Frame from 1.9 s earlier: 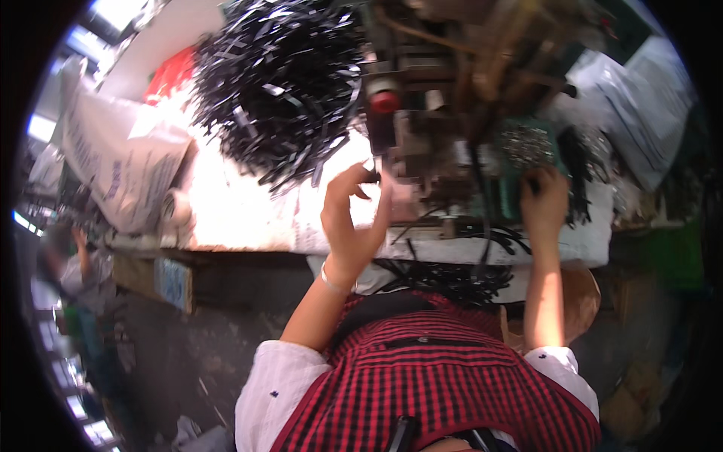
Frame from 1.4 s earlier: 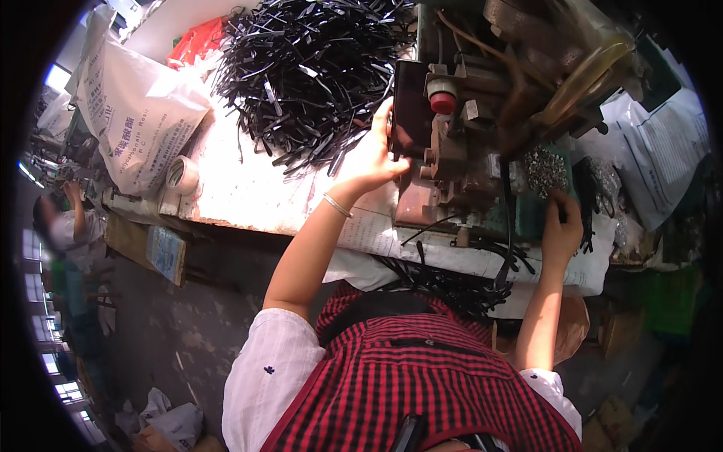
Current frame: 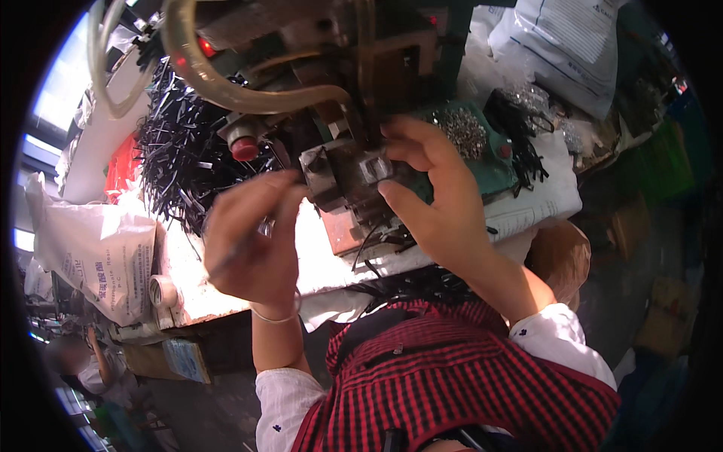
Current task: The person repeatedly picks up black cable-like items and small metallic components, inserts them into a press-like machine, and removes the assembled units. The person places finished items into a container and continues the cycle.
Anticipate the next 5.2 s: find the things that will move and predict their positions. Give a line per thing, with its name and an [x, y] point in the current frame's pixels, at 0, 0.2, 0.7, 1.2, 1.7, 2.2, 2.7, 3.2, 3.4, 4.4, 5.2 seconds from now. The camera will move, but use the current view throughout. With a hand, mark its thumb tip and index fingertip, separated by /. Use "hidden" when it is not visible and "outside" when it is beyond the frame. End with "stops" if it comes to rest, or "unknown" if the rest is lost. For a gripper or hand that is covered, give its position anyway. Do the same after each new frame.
black plastic eyeglass temple arm: [251, 234] [411, 225] [407, 220] [407, 221] [407, 221] [407, 221] hidden hidden hidden hidden hidden
black plastic eyeglass temple arm: hidden hidden hidden hidden hidden [247, 221] [238, 239] [240, 169] [243, 156] [405, 220] [405, 220]
small silver metal hinge: hidden hidden hidden hidden hidden [488, 157] [396, 144] hidden hidden hidden hidden
left hand: [313, 188]/[292, 183] [409, 221]/[409, 214] [412, 211]/[409, 208] [268, 214]/[260, 212] [209, 193]/[199, 172] [243, 212]/[247, 210] [226, 222]/[248, 205] [221, 168]/[226, 152] [226, 153]/[230, 139] [316, 290]/[325, 266] [237, 211]/[230, 193]
right hand: [389, 175]/[396, 119] [450, 156]/[439, 139] [470, 165]/[475, 158] [470, 156]/[475, 152] [474, 167]/[477, 159] [483, 164]/[485, 159] [401, 147]/[403, 135] [375, 157]/[379, 115] [374, 157]/[378, 110] [482, 165]/[484, 162] [489, 164]/[488, 157]

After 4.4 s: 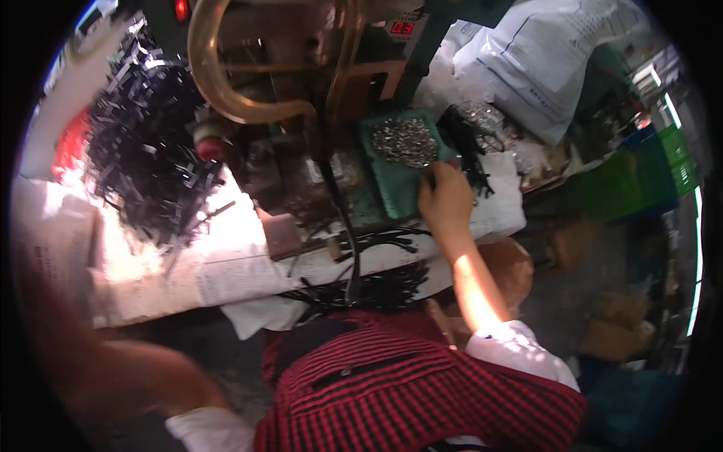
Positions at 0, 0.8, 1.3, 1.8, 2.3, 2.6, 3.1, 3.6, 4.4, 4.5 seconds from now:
black plastic eyeglass temple arm: hidden hidden [172, 162] [147, 167] [347, 227] stops
small silver metal hinge: hidden hidden hidden hidden hidden hidden hidden [422, 173] [331, 145] [325, 149]
left hand: [251, 297]/[262, 270] [174, 204]/[168, 184] [176, 167]/[173, 159] [206, 154]/[177, 141] [349, 218]/[348, 217] [352, 214]/[349, 212] [200, 238]/[191, 230] [193, 180]/[189, 182] [186, 219]/[183, 210] [182, 220]/[177, 208]
right hand: [427, 177]/[430, 174] [435, 177]/[434, 169] [364, 154]/[362, 141] [329, 162]/[346, 115] [435, 176]/[422, 159] [423, 182]/[423, 173] [441, 177]/[440, 169] [428, 181]/[428, 173] [331, 155]/[347, 129] [327, 154]/[344, 128]

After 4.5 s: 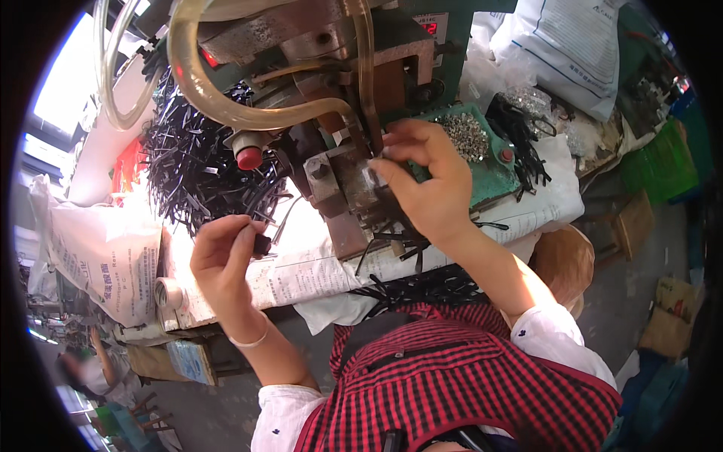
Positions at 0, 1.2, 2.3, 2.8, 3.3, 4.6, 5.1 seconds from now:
black plastic eyeglass temple arm: [251, 223] hidden [253, 231] [250, 245] [254, 236] [410, 223] [438, 208]
left hand: [251, 230]/[246, 220] [379, 368]/[384, 353] [264, 219]/[267, 211] [251, 238]/[257, 232] [252, 230]/[259, 225] [412, 226]/[411, 218] [279, 255]/[276, 248]
right hand: [381, 160]/[393, 134] [476, 171]/[477, 170] [461, 174]/[466, 165] [478, 180]/[477, 172] [461, 163]/[459, 153] [481, 173]/[480, 161] [487, 169]/[490, 164]

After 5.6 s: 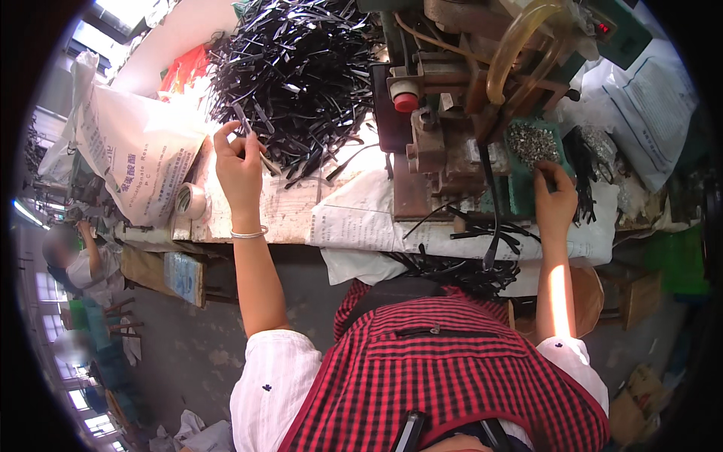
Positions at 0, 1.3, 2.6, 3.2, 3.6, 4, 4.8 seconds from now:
translucent gray eyeglass temple arm: [249, 133] [489, 213] [493, 206] [493, 206] [493, 206] hidden hidden
translucent gray eyeglass temple arm: hidden hidden [258, 150] [351, 135] [330, 155] [340, 95] [478, 214]
small silver metal hinge: hidden hidden [547, 173] [525, 148] [495, 135] hidden hidden
left hand: [255, 137]/[254, 128] [488, 217]/[491, 210] [271, 154]/[270, 155] [337, 125]/[345, 125] [336, 145]/[342, 146] [390, 85]/[381, 69] [487, 201]/[493, 198]
right hand: [540, 173]/[541, 167] [492, 174]/[505, 117] [549, 181]/[550, 174] [534, 158]/[533, 149] [493, 144]/[507, 133] [475, 145]/[501, 119] [538, 197]/[545, 190]

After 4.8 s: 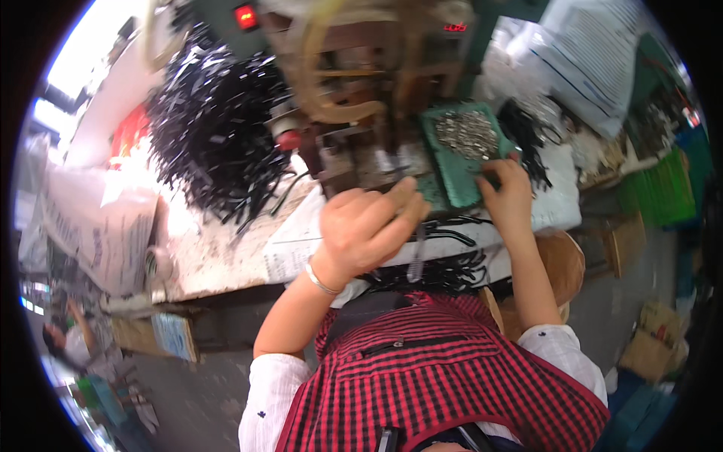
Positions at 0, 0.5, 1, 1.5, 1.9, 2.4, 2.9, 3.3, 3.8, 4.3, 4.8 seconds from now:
translucent gray eyeglass temple arm: [417, 217] [439, 200] [439, 200] [439, 200] hidden hidden hidden hidden hidden hidden hidden
translucent gray eyeglass temple arm: hidden hidden hidden [140, 271] [113, 304] [236, 197] [417, 215] stops
black plastic eyeglass temple arm: [288, 190] [288, 190] [288, 190] [288, 190] [288, 190] [288, 190] [288, 190] [288, 190] [288, 190] [257, 178] [255, 167]
left hand: [416, 205]/[418, 202] [237, 229]/[238, 228] [195, 227]/[198, 221] [127, 283]/[131, 271] [102, 315]/[103, 298] [290, 168]/[284, 160] [420, 206]/[417, 199] [418, 199]/[421, 195] [282, 191]/[282, 191] [257, 186]/[256, 178] [267, 165]/[270, 170]
right hand: [484, 181]/[489, 173] [493, 155]/[491, 143] [502, 158]/[498, 149] [512, 174]/[510, 168] [510, 166]/[510, 158] [396, 153]/[413, 115] [447, 141]/[449, 105] [496, 175]/[500, 168] [480, 154]/[479, 146] [482, 154]/[483, 147] [424, 127]/[426, 117]

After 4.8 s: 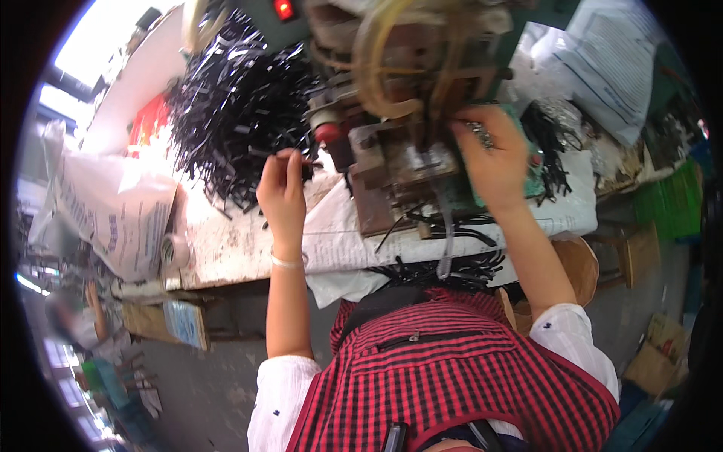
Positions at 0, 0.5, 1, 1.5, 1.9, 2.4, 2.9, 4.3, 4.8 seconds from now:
black plastic eyeglass temple arm: [285, 157] [279, 132] [451, 209] [442, 209] [442, 209] [442, 209] [442, 209] hidden hidden
black plastic eyeglass temple arm: hidden hidden hidden hidden hidden [283, 182] [298, 181] [451, 211] [451, 211]
left hand: [296, 155]/[299, 161] [299, 122]/[291, 115] [456, 204]/[451, 202] [407, 246]/[414, 235] [279, 174]/[285, 167] [277, 185]/[276, 170] [292, 173]/[300, 170] [394, 239]/[376, 217] [265, 194]/[262, 191]
right hand: [456, 127]/[458, 118] [426, 145]/[442, 114] [523, 148]/[532, 125] [500, 170]/[502, 168] [513, 173]/[513, 169] [507, 168]/[512, 169] [467, 136]/[468, 127] [514, 174]/[519, 173] [521, 167]/[519, 160]

